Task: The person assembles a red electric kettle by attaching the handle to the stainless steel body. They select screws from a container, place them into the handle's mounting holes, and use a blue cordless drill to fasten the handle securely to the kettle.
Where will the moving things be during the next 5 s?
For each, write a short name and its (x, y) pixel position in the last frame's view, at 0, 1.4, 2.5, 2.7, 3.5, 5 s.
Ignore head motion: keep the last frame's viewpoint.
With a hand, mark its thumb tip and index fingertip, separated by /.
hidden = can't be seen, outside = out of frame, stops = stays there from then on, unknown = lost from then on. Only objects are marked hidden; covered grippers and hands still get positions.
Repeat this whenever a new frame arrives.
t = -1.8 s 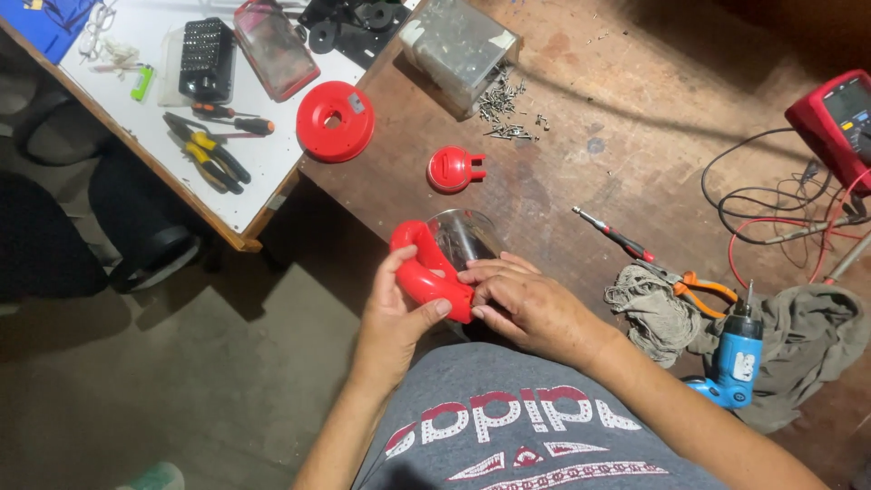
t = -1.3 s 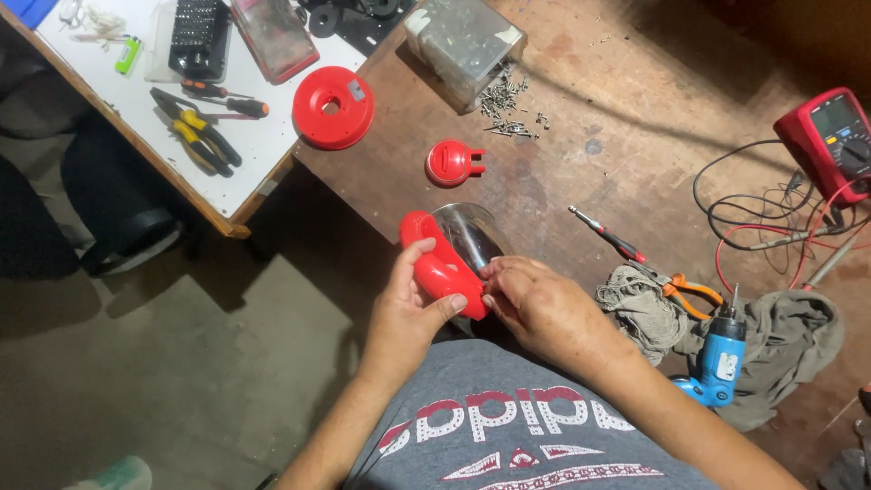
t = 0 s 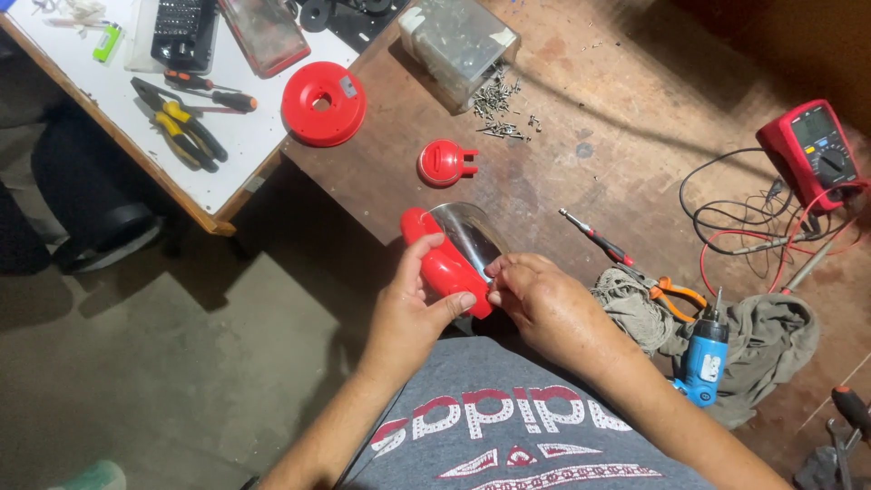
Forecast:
blue cordless drill: (704, 361) (704, 361) (704, 361) (704, 361) (701, 366) (585, 408)
small metal screw: hidden (485, 288) (476, 283) (479, 281) hidden (467, 287)
left hand: (474, 298)/(438, 236) (471, 302)/(434, 242) (445, 306)/(434, 260) (446, 309)/(436, 263) (430, 276)/(438, 254) (435, 316)/(461, 286)
right hand: (491, 298)/(500, 295) (484, 296)/(492, 291) (476, 288)/(477, 281) (481, 277)/(475, 271) (701, 391)/(697, 403) (604, 483)/(630, 433)

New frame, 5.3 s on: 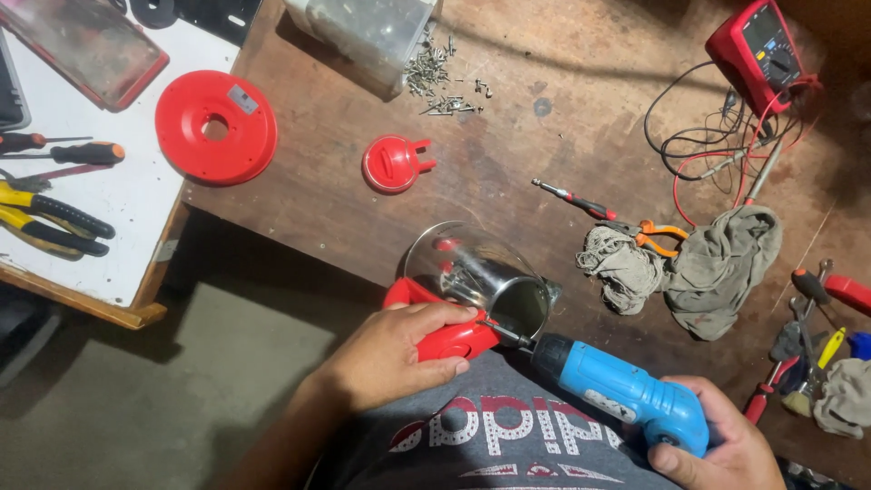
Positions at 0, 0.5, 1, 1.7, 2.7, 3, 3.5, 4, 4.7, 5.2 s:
steel kettle with red handle: (468, 286) (471, 285) (478, 284) (499, 286) (498, 285) (499, 285) (500, 286) (500, 286) (451, 297) (315, 215)
blue cordless drill: (622, 389) (626, 400) (639, 406) (681, 425) (675, 416) (673, 412) (667, 413) (649, 426) (620, 264) (618, 270)
left hand: (465, 368)/(475, 316) (470, 366)/(483, 316) (487, 368)/(495, 314) (526, 382)/(533, 324) (523, 384)/(533, 321) (524, 384)/(534, 323) (523, 384)/(533, 322) (521, 383)/(530, 319) (453, 366)/(432, 301) (322, 277)/(275, 226)
right hand: (651, 446)/(659, 387) (645, 464)/(665, 397) (657, 472)/(680, 405) outside/(732, 422) outside/(730, 415) outside/(728, 410) (684, 489)/(724, 409) outside/(672, 428) (648, 270)/(641, 272) (646, 272)/(682, 261)

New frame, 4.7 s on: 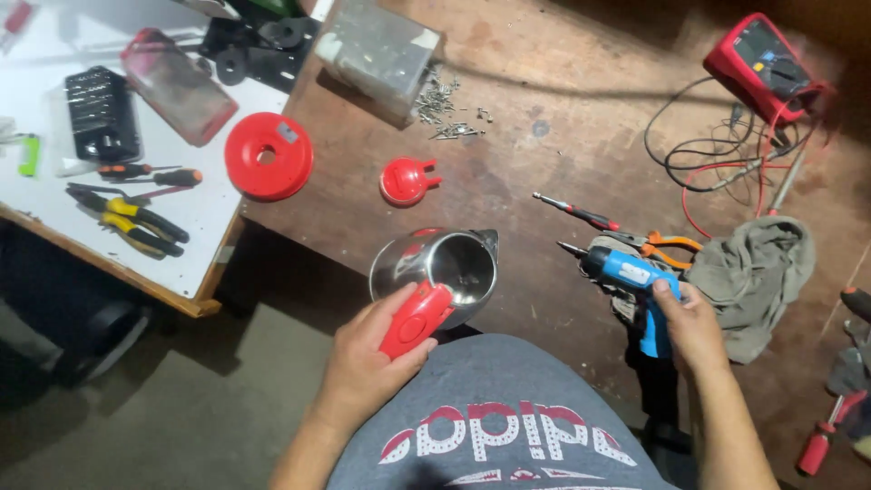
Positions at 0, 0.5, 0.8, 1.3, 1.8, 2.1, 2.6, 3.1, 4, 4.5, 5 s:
steel kettle with red handle: (431, 283) (328, 217) (318, 189) (327, 203) (336, 240) (335, 228) (334, 229) (332, 222) (328, 199) (335, 223) (333, 205)
blue cordless drill: (634, 279) (626, 279) (626, 262) stops
left hand: (432, 345)/(415, 285) (329, 266)/(296, 225) (316, 239)/(280, 194) (316, 253)/(297, 208) (314, 247)/(344, 270) (302, 240)/(327, 255) (300, 236)/(332, 258) (300, 228)/(328, 249) (325, 254)/(300, 203) (295, 234)/(326, 263) (330, 258)/(302, 209)
right hand: (658, 282)/(655, 287) (649, 281)/(693, 272) (558, 213)/(560, 203) (466, 149)/(468, 142) (458, 140)/(455, 135) (462, 137)/(461, 133) (461, 142)/(461, 135) (458, 127)/(458, 119) (458, 117)/(458, 116) (454, 113)/(460, 113) (461, 114)/(469, 109)

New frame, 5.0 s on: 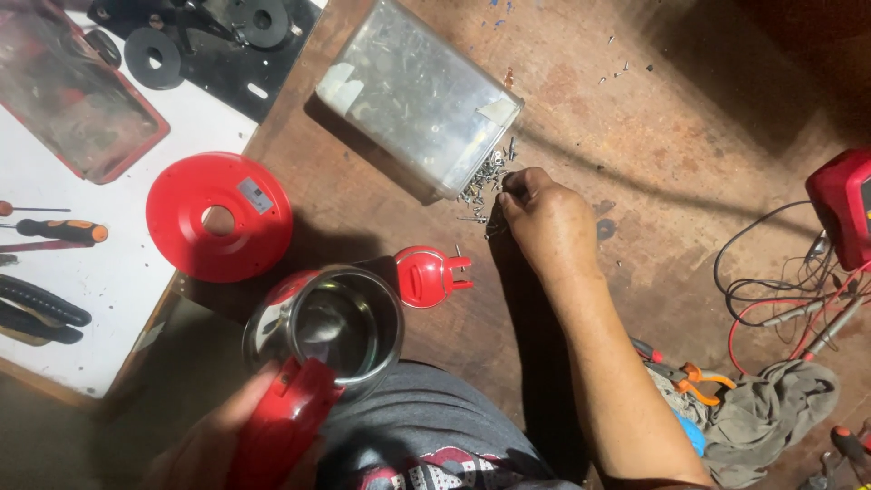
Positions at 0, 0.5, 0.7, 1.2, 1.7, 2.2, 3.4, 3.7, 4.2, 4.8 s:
steel kettle with red handle: (321, 340) (320, 341) (320, 342) (321, 343) (312, 353) (310, 357) (313, 363) (313, 371) (309, 384) (401, 439)
blue cordless drill: (690, 433) (690, 433) (690, 433) (690, 433) (690, 433) (690, 433) (690, 433) (690, 433) (690, 433) (666, 429)
small metal screw: hidden hidden hidden (371, 397) (352, 406) (356, 403) (361, 413) (356, 422) hidden hidden
left hand: (318, 439)/(275, 348) (316, 440)/(303, 356) (314, 448)/(282, 360) (339, 442)/(299, 353) (339, 434)/(312, 356) (338, 439)/(311, 362) (344, 442)/(319, 374) (338, 452)/(316, 382) (310, 471)/(289, 400) outside/(375, 453)
right hand: (504, 199)/(514, 189) (496, 192)/(511, 195) (516, 189)/(520, 197) (392, 401)/(385, 393) (363, 406)/(357, 401) (363, 405)/(363, 395) (364, 420)/(365, 407) (358, 430)/(358, 412) (452, 397)/(450, 375) (656, 449)/(666, 433)

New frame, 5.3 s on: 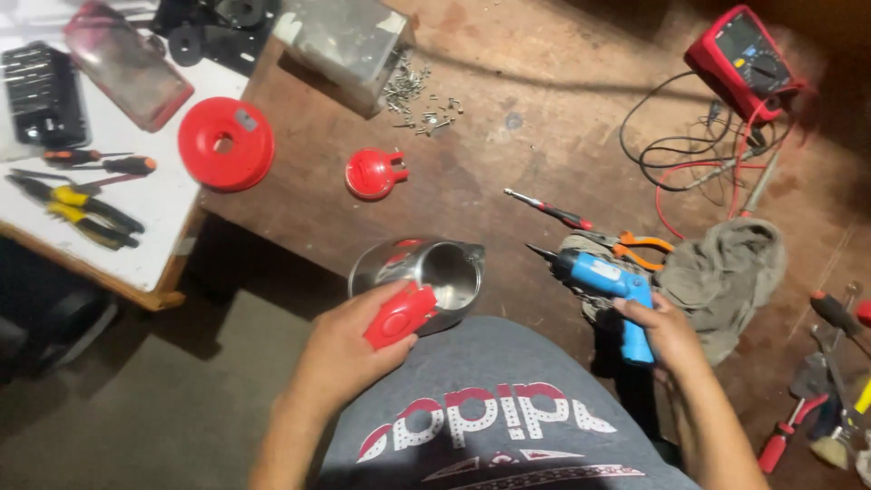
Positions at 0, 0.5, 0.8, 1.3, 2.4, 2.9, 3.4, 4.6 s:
blue cordless drill: (610, 284) (596, 353) (583, 358) (584, 357) (579, 363) (577, 362) (569, 359) (586, 325)
left hand: (408, 343)/(409, 282) (426, 355)/(421, 292) (426, 354)/(424, 293) (426, 354)/(424, 293) (432, 350)/(434, 297) (434, 350)/(434, 295) (428, 350)/(427, 294) (426, 351)/(416, 291)
right hand: (618, 304)/(622, 295) (632, 411)/(636, 334) (622, 414)/(615, 339) (622, 413)/(621, 337) (614, 429)/(603, 340) (613, 425)/(600, 333) (607, 420)/(593, 328) (620, 372)/(602, 321)

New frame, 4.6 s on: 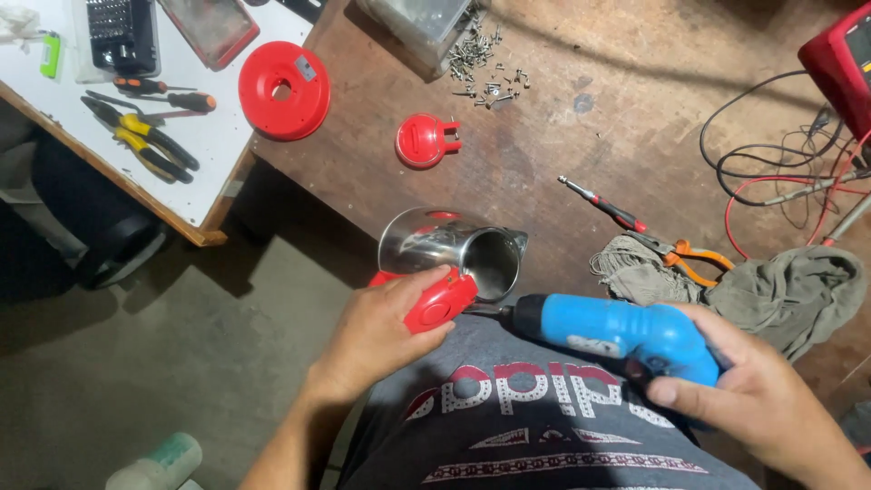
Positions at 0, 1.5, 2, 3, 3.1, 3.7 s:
steel kettle with red handle: (446, 260) (412, 257) (435, 276) (396, 214) (385, 211) (372, 166)
blue cordless drill: (619, 332) (705, 288) stops
left hand: (449, 329)/(448, 268) (306, 258)/(331, 257) (345, 273)/(372, 260) (445, 256)/(419, 262) (432, 241)/(404, 253) (372, 187)/(376, 193)
right hand: (648, 387)/(638, 331) (497, 274)/(521, 183) (483, 246)/(501, 223) (497, 206)/(495, 195) (502, 219)/(496, 208) (580, 179)/(579, 173)

